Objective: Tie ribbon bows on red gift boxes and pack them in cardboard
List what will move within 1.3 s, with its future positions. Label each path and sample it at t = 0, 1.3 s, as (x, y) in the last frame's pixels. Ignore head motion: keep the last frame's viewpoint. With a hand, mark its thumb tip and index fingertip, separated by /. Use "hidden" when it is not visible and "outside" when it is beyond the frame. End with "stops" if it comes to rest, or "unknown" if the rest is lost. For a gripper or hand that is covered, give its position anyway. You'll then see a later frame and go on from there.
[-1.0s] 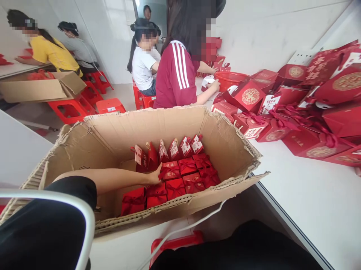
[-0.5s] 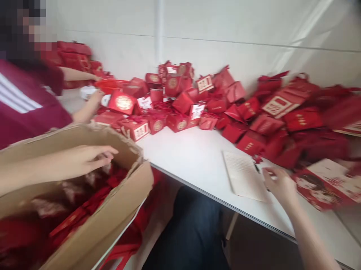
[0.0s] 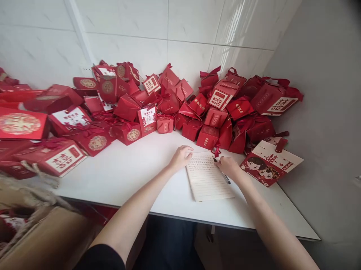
black and clear pen: (222, 170) (233, 160)
left hand: (189, 154)/(193, 150) (202, 176)/(200, 159)

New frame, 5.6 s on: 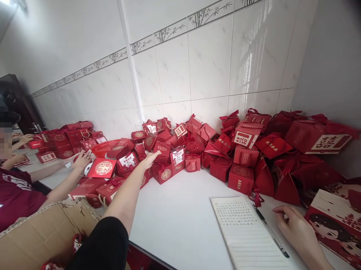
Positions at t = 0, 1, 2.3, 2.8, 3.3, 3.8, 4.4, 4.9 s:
small red gift box with ribbon and cord handle: hidden (200, 241) (202, 241) (181, 266) (178, 266) (191, 249) (192, 252) (193, 248)
right hand: (278, 214)/(276, 214) (216, 219)/(216, 218) (234, 222)/(239, 225) (213, 158)/(218, 152) (204, 150)/(199, 158) (196, 223)/(193, 229) (195, 226)/(194, 225) (197, 222)/(197, 224)

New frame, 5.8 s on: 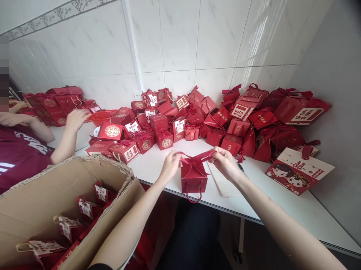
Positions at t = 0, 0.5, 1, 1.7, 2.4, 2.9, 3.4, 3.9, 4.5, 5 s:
small red gift box with ribbon and cord handle: (193, 177) (194, 176) (193, 176) (194, 176) (195, 177) (195, 177) (193, 180) (195, 178) (200, 177) (208, 171)
left hand: (181, 155)/(181, 158) (165, 148)/(170, 152) (164, 151)/(164, 164) (181, 119)/(181, 127) (191, 125)/(193, 120) (200, 125)/(202, 123) (207, 135)/(205, 130) (206, 136)/(205, 138) (188, 159)/(188, 162) (196, 161)/(195, 162)
right hand: (211, 156)/(218, 158) (238, 138)/(234, 136) (254, 142)/(253, 137) (218, 126)/(221, 108) (196, 123)/(206, 130) (200, 127)/(201, 130) (205, 137)/(203, 140) (205, 146)/(210, 149) (203, 178)/(206, 161) (210, 170)/(213, 157)

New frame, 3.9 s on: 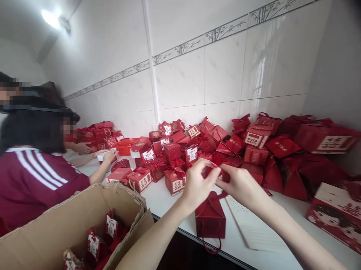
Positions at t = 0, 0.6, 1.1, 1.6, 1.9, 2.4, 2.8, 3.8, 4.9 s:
small red gift box with ribbon and cord handle: (210, 216) (218, 215) (228, 208) (237, 209) (258, 217) (276, 221) (284, 219) (274, 207) (269, 209)
left hand: (218, 169)/(217, 171) (203, 191)/(204, 195) (212, 194)/(211, 196) (223, 196)/(222, 198) (236, 188)/(235, 194) (280, 164)/(274, 168) (276, 149)/(271, 153) (257, 153)/(254, 157) (269, 165)/(267, 170)
right hand: (219, 178)/(224, 182) (222, 218)/(223, 195) (229, 207)/(231, 190) (253, 206)/(242, 197) (281, 207)/(265, 202) (284, 158)/(276, 165) (291, 146)/(284, 155) (272, 176)/(274, 188) (274, 180)/(256, 169)

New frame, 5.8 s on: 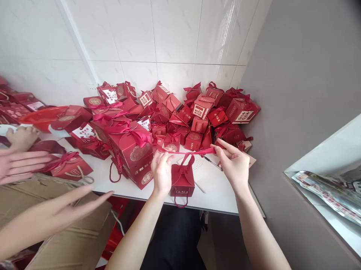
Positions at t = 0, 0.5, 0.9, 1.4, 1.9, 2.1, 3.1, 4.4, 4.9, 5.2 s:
small red gift box with ribbon and cord handle: (182, 181) (182, 181) (182, 181) (181, 182) (177, 191) (177, 190) (175, 192) stops
left hand: (167, 153)/(168, 154) (149, 180)/(147, 183) (142, 197)/(137, 197) (172, 180)/(168, 186) (162, 187)/(156, 197) (163, 185)/(156, 196) (168, 180)/(169, 181) (169, 178)/(168, 185) (177, 179)/(180, 183) (179, 176)/(179, 175)
right hand: (217, 147)/(218, 139) (229, 166)/(228, 163) (224, 177)/(228, 174) (187, 173)/(194, 180) (188, 187)/(196, 194) (189, 185)/(196, 193) (178, 179)/(173, 178) (177, 179)/(176, 178) (176, 181)/(176, 180) (175, 182)/(180, 180)

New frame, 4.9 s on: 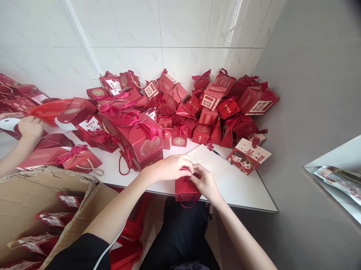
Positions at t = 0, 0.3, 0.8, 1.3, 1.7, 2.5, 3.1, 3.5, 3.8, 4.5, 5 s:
left hand: (189, 172)/(192, 176) (191, 169)/(190, 168) (183, 175)/(186, 177) (188, 177)/(187, 180) (181, 171)/(183, 182) (176, 170)/(178, 180) (180, 184)/(182, 185) (177, 181)/(178, 185) (178, 178)/(177, 186) (176, 176)/(175, 185) (180, 178)/(175, 181)
right hand: (188, 174)/(188, 173) (187, 175)/(192, 173) (187, 175)/(193, 176) (190, 174)/(193, 175) (194, 174)/(194, 174) (200, 177)/(195, 181) (198, 179)/(201, 193) (193, 180)/(198, 190) (195, 180)/(200, 190) (202, 178)/(208, 187) (181, 169)/(182, 169)

